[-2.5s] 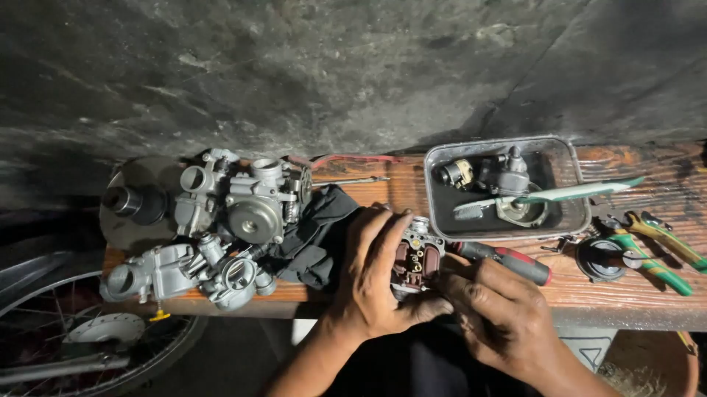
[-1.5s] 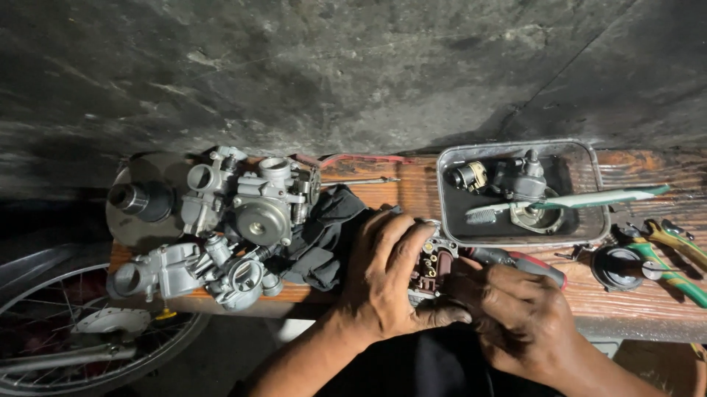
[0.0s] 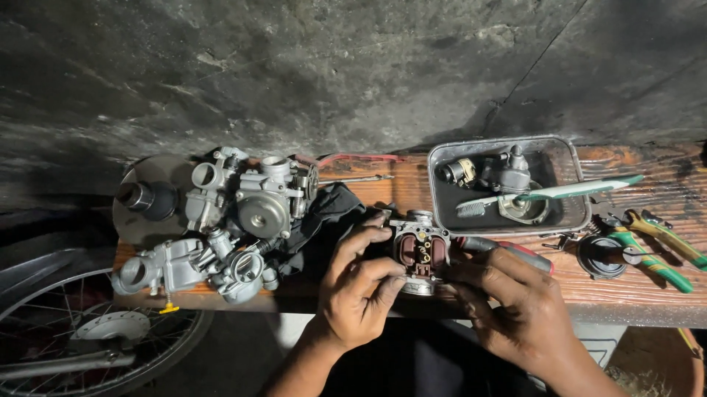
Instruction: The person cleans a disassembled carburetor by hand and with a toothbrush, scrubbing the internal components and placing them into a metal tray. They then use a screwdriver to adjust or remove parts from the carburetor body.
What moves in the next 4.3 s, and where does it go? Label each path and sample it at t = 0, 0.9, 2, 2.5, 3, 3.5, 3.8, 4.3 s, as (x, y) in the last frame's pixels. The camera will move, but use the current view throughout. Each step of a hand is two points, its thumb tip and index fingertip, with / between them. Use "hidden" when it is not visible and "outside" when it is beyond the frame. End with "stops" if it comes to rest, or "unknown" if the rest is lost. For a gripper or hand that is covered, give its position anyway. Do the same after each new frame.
thin metal needle: hidden hidden hidden hidden hidden (465, 279) (464, 315) (502, 291)
left hand: (398, 279)/(400, 270) (395, 281)/(399, 271) (398, 281)/(402, 266) (407, 282)/(408, 268) (399, 279)/(399, 268) (394, 274)/(396, 268) (429, 310)/(419, 291) (411, 304)/(399, 291)
right hand: (457, 286)/(445, 273) (462, 287)/(444, 270) (462, 284)/(446, 266) (459, 286)/(446, 268) (441, 290)/(434, 268) (488, 289)/(490, 271) (446, 322)/(449, 300) (531, 299)/(523, 289)

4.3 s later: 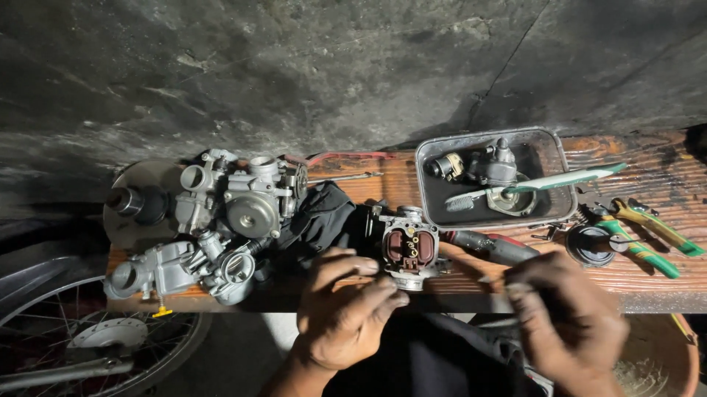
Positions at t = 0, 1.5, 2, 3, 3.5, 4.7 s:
open carburetor body with brass jets: (409, 247) (404, 246) (405, 246) (405, 248) (391, 260) (394, 263)
thin metal needle: (493, 281) hidden (544, 284) (487, 269) (461, 263) (461, 263)
left hand: (402, 296)/(388, 283) (417, 300)/(380, 236) (420, 300)/(380, 235) (424, 295)/(373, 240) (390, 300)/(368, 247) (394, 300)/(358, 247)
right hand: (521, 288)/(513, 278) (529, 272)/(556, 261) (549, 285)/(550, 248) (485, 282)/(470, 257) (448, 293)/(420, 238) (445, 298)/(393, 233)

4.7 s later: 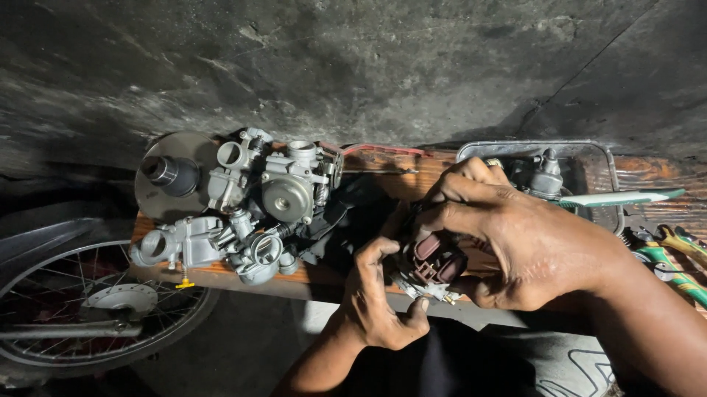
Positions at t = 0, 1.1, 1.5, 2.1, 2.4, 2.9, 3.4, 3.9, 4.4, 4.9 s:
open carburetor body with brass jets: (429, 265) (431, 255) (432, 258) (433, 261) (432, 260) (435, 258) (436, 253) (437, 252) stops
reddish-brown carburetor float: (437, 259) hidden hidden hidden (588, 260) hidden hidden hidden hidden hidden
left hand: (424, 301)/(392, 244) (429, 300)/(405, 249) (430, 299)/(407, 250) (431, 305)/(412, 247) (461, 320)/(411, 238) (466, 321)/(400, 225) (466, 313)/(400, 218) (468, 308)/(408, 219) (469, 309)/(412, 221) (445, 306)/(400, 222)
right hand: (477, 306)/(430, 233) (603, 284)/(616, 249) (597, 276)/(616, 238) (609, 276)/(629, 234) (613, 286)/(644, 262) (543, 287)/(543, 275) (539, 291)/(552, 271) (545, 289)/(555, 271) (546, 294)/(557, 269) (542, 302)/(557, 272)

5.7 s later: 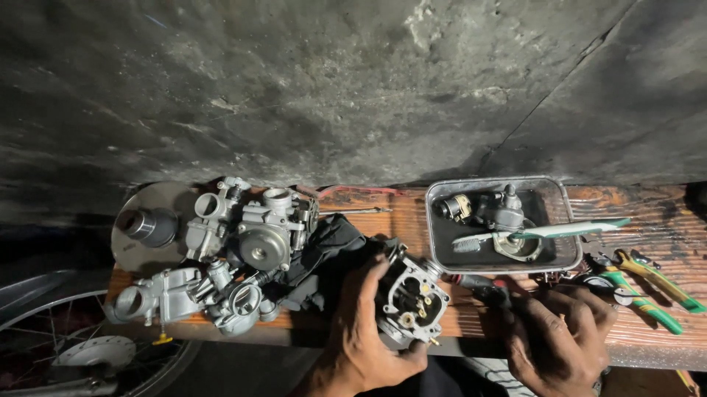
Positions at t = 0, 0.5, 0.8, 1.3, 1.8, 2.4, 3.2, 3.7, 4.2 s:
open carburetor body with brass jets: (412, 298) (412, 295) (407, 293) (396, 279) (402, 289) (398, 284) (393, 275) (402, 278) (404, 271)
green and white toothbrush: (544, 232) (544, 232) (544, 232) (544, 232) (544, 232) (544, 232) (544, 232) (544, 232) (524, 239)
left hand: (416, 337)/(379, 264) (396, 320)/(406, 286) (391, 319)/(402, 298) (366, 299)/(354, 245) (395, 331)/(373, 242) (379, 317)/(372, 241) (371, 294)/(380, 245) (398, 323)/(370, 234) (405, 317)/(374, 234)
right hand: (512, 332)/(522, 299) (513, 331)/(525, 300) (511, 329)/(524, 297) (513, 326)/(525, 295) (513, 326)/(527, 295) (513, 321)/(527, 293) (512, 322)/(527, 295) (561, 332)/(582, 295) (511, 249)/(525, 188)

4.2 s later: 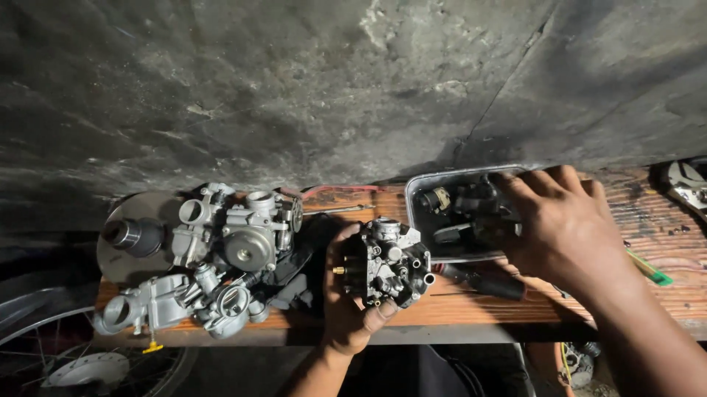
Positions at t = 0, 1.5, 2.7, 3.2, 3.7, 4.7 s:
open carburetor body with brass jets: (387, 264) (385, 220) (431, 201) (441, 206) (448, 211) (450, 213)
green and white toothbrush: (503, 227) (549, 230) (539, 180) (512, 202) stops
left hand: (389, 307)/(357, 230) (404, 265)/(359, 182) (440, 240)/(413, 161) (438, 234)/(431, 171) (444, 231)/(436, 187) (450, 233)/(440, 192)
right hand: (491, 237)/(500, 178) (586, 229)/(577, 245) (580, 183)/(569, 161) (543, 206)/(536, 172) (546, 209)/(545, 177) (552, 205)/(533, 183)

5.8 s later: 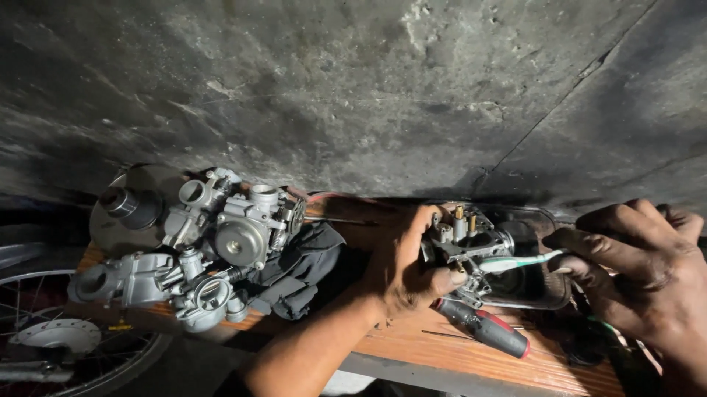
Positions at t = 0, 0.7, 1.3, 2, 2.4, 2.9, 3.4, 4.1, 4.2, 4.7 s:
open carburetor body with brass jets: (464, 254) (464, 252) (459, 242) (454, 246) (452, 247) (451, 247) (449, 245) (456, 249) (457, 251) (460, 257)
green and white toothbrush: (528, 260) (530, 268) (527, 262) (523, 271) (542, 251) (534, 263) (528, 268) (535, 253) stops
left hand: (457, 274)/(453, 228) (459, 276)/(455, 227) (451, 273)/(442, 201) (436, 268)/(439, 214) (431, 265)/(432, 218) (427, 261)/(433, 215) (427, 260)/(429, 210) (433, 260)/(429, 206) (436, 259)/(430, 210) (442, 267)/(434, 215)
right hand: (570, 266)/(545, 240) (572, 280)/(546, 251) (518, 273)/(560, 270) (550, 279)/(545, 245) (544, 316)/(556, 257) (568, 271)/(556, 244) (558, 283)/(544, 266) (566, 262)/(560, 228) (564, 267)/(560, 227) (554, 268)/(560, 236)

